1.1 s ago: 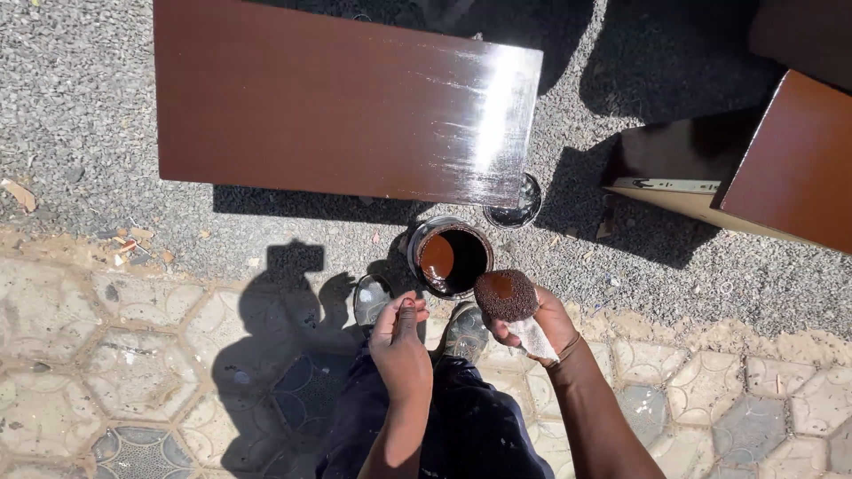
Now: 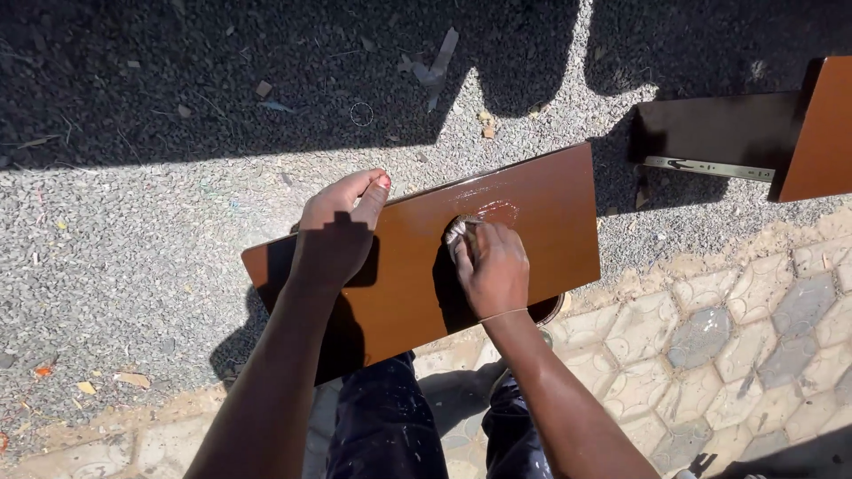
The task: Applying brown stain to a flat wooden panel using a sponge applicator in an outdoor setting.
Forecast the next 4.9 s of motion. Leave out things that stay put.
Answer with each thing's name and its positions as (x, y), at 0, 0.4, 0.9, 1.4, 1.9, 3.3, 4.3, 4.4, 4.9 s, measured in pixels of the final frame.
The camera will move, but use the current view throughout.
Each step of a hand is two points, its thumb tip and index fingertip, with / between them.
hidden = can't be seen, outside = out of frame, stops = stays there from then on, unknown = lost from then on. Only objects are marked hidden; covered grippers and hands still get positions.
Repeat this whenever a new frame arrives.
stain-soaked sponge applicator wrapped in white cloth: (462, 236) (402, 248) (557, 209) (224, 299) (555, 198) (502, 229) (607, 267) (602, 300) (560, 337)
left hand: (376, 179)/(380, 176) (396, 162)/(385, 192) (315, 137)/(324, 169) (144, 192)/(189, 203) (298, 184)/(307, 195) (318, 281)/(340, 267) (544, 356)/(536, 360) (528, 349)/(519, 357) (452, 275)/(438, 271)
right hand: (475, 235)/(488, 238) (406, 259)/(415, 256) (557, 201)/(566, 198) (227, 309)/(229, 307) (557, 204)/(566, 192) (499, 245)/(504, 234) (608, 258)/(603, 249) (606, 290)/(600, 282) (564, 335)/(564, 341)

